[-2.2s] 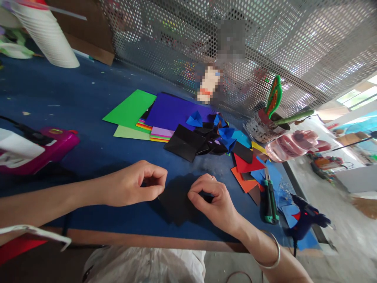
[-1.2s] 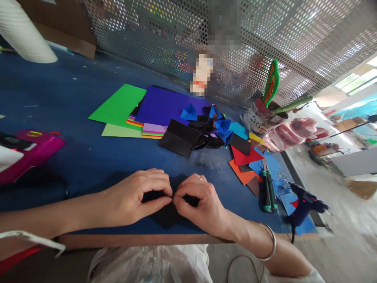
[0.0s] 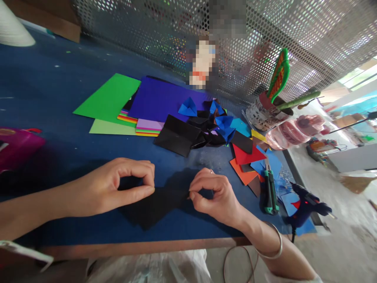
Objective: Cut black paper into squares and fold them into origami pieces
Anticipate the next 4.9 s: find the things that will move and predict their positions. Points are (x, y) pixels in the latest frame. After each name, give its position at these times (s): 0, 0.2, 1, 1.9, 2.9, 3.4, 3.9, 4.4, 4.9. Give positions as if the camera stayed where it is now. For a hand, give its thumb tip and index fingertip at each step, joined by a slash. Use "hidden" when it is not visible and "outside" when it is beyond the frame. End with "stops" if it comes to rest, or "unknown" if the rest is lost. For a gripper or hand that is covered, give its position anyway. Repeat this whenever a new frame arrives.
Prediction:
black paper square: (160, 204) (160, 204) (158, 188) (162, 204) (176, 193) (176, 181) (174, 181) (170, 189) (170, 184)
left hand: (153, 186)/(139, 203) (153, 184)/(139, 201) (152, 172)/(140, 187) (158, 187)/(150, 201) (149, 211)/(170, 213) (153, 191)/(176, 187) (151, 192)/(162, 196) (152, 212)/(163, 215) (157, 193)/(158, 200)
right hand: (190, 193)/(190, 205) (191, 191)/(189, 202) (202, 180)/(194, 184) (173, 210)/(175, 183) (192, 179)/(187, 179) (186, 191)/(185, 179) (196, 187)/(187, 199) (180, 210)/(176, 205) (181, 200)/(178, 198)

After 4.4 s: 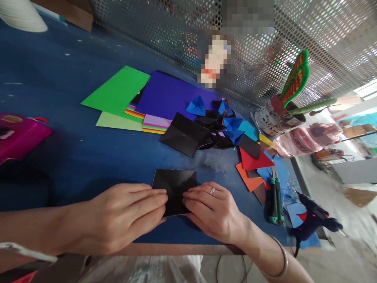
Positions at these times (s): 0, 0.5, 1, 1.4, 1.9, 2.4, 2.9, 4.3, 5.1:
black paper square: (174, 190) (175, 185) (176, 182) (173, 186) (174, 192) (175, 194) (172, 198) (170, 207) (170, 204)
left hand: (156, 214)/(166, 216) (162, 194)/(162, 201) (166, 179)/(171, 170) (166, 187)/(173, 175) (167, 184)/(162, 191) (167, 194)/(174, 185) (169, 192)/(168, 194) (163, 190)/(152, 205) (165, 251)/(171, 240)
right hand: (183, 213)/(180, 207) (185, 203)/(182, 200) (187, 180)/(188, 166) (184, 186)/(190, 188) (178, 191)/(185, 189) (184, 187)/(184, 193) (184, 190)/(183, 198) (184, 193)/(182, 202) (184, 194)/(182, 204)

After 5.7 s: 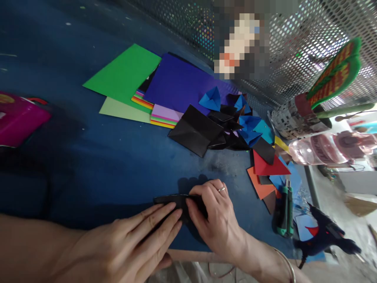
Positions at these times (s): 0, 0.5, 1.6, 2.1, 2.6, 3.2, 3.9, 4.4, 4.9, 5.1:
left hand: (172, 256)/(176, 234) (172, 255)/(177, 232) (174, 257)/(176, 233) (176, 254)/(177, 229) (174, 264)/(176, 229) (170, 258)/(177, 231) (174, 260)/(178, 228) (171, 254)/(174, 228) (169, 255)/(173, 229) (157, 256)/(165, 230)
right hand: (192, 197)/(190, 201) (194, 194)/(191, 194) (191, 194)/(191, 193) (190, 194)/(191, 193) (183, 211)/(189, 189) (202, 210)/(202, 188) (206, 209)/(197, 205) (183, 209)/(187, 214) stops

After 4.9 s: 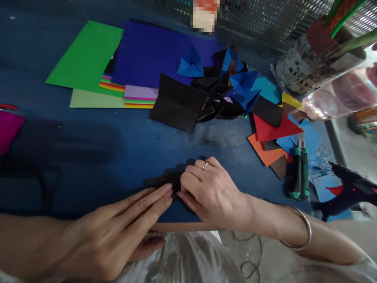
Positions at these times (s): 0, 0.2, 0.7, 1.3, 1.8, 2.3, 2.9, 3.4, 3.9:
left hand: (165, 229)/(168, 206) (155, 231)/(161, 207) (134, 232)/(150, 213) (165, 212)/(181, 203) (163, 213)/(177, 210) (149, 214)/(167, 208) (128, 234)/(148, 224) (124, 236)/(145, 225) (142, 228)/(164, 211)

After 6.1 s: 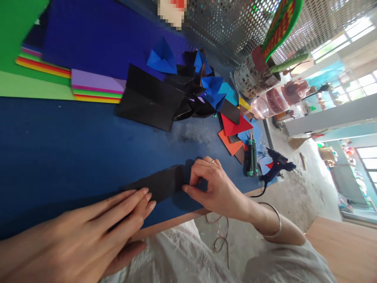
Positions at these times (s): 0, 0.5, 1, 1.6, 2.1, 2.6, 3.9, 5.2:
black paper square: (159, 186) (161, 185) (161, 183) (153, 186) (152, 190) (150, 192) (127, 201) (136, 170)
right hand: (185, 187)/(196, 190) (189, 185)/(199, 188) (188, 179)/(196, 179) (155, 198)/(156, 174) (155, 193)/(157, 175) (154, 190)/(160, 177) (150, 191)/(123, 188) (152, 185)/(144, 187)

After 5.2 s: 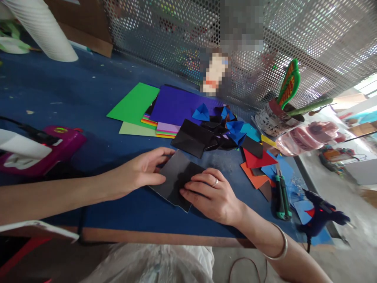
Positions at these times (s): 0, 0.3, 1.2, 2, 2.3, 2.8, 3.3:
left hand: (168, 179)/(180, 159) (162, 179)/(181, 182) (154, 204)/(171, 218) (155, 211)/(178, 220) (155, 213)/(178, 219) (149, 218)/(184, 218) (165, 206)/(184, 210)
right hand: (186, 194)/(181, 195) (186, 201)/(184, 195) (183, 191)/(191, 191) (182, 191)/(194, 188) stops

